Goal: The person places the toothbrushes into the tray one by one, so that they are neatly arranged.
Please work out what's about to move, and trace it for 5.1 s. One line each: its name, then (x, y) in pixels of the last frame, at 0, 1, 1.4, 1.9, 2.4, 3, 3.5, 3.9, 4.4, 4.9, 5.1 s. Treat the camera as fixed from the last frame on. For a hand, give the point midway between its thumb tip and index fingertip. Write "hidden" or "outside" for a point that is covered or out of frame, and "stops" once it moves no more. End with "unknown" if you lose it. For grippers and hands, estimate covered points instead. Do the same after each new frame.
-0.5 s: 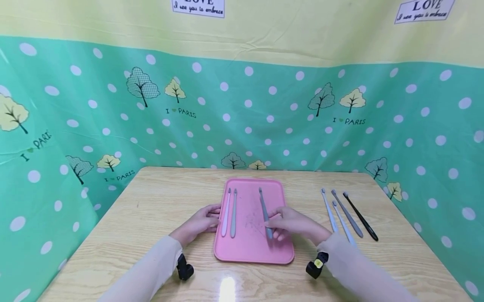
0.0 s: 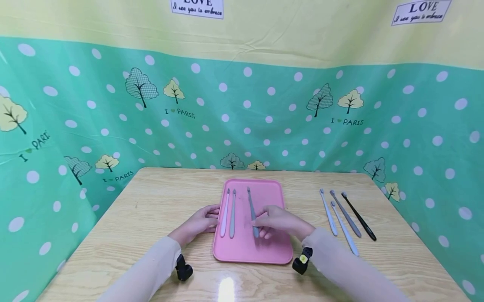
dark gray-green toothbrush: (253, 213) (244, 215) stops
right hand: (251, 223) (241, 225) (239, 227) (238, 225) (238, 222) (237, 220) (236, 221) (236, 221) (240, 220) (248, 218) (253, 216)

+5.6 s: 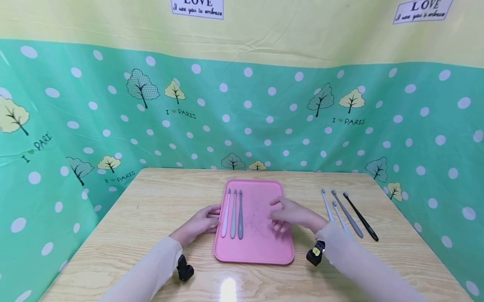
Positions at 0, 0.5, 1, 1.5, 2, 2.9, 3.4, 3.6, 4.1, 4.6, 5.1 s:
light blue toothbrush: (330, 212) (330, 212) (330, 212) (330, 212) (330, 212) (330, 212) (329, 212) (326, 212) (324, 212) (324, 209) (317, 208)
right hand: (268, 211) (283, 208) (304, 210) (322, 215) (331, 218) (331, 222) (329, 223) (328, 223) (326, 224) (326, 222) (319, 220)

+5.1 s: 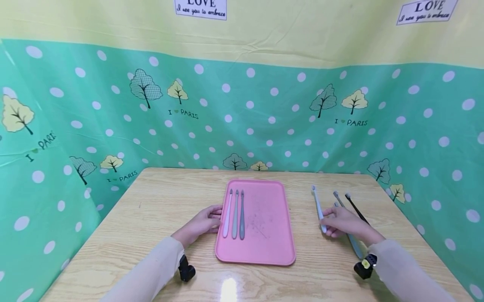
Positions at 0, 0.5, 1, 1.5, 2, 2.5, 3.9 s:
light blue toothbrush: (319, 209) (310, 209) (296, 209) (278, 211) (265, 213) (256, 216) (251, 216)
right hand: (320, 221) (310, 221) (295, 220) (278, 223) (265, 226) (254, 229) (248, 226)

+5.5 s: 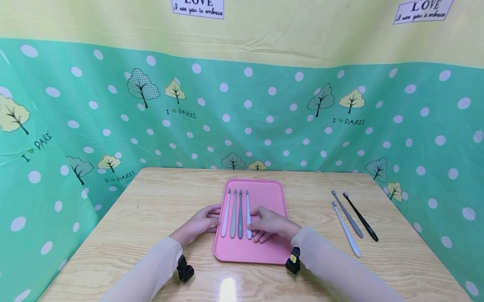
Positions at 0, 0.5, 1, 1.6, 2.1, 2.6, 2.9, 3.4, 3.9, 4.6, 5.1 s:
right hand: (246, 222) (246, 222) (251, 219) (264, 218) (277, 219) (293, 217) (304, 217) (321, 220) (335, 225) (346, 232) (349, 236)

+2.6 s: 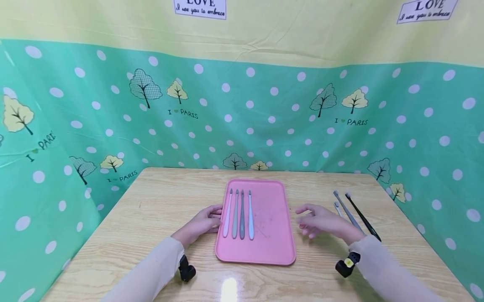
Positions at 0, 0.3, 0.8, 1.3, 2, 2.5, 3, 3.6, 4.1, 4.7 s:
light blue toothbrush: (344, 221) (344, 221) (344, 221) (344, 221) (344, 221) (349, 230) (348, 229) (347, 230) stops
right hand: (295, 218) (306, 218) (323, 221) (337, 226) (348, 233) (351, 237) (350, 237) (348, 239) stops

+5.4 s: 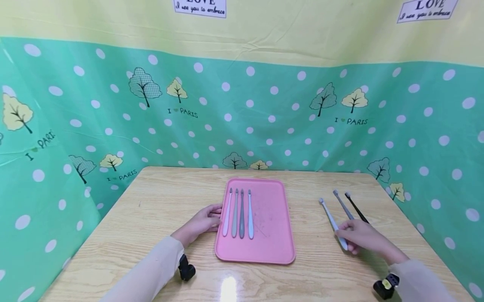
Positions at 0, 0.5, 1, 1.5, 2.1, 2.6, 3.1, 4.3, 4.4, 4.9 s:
light blue toothbrush: (334, 225) (318, 219) (298, 213) (281, 211) (268, 213) (262, 214) (260, 216) stops
right hand: (336, 236) (319, 228) (299, 221) (282, 218) (268, 217) (261, 219) stops

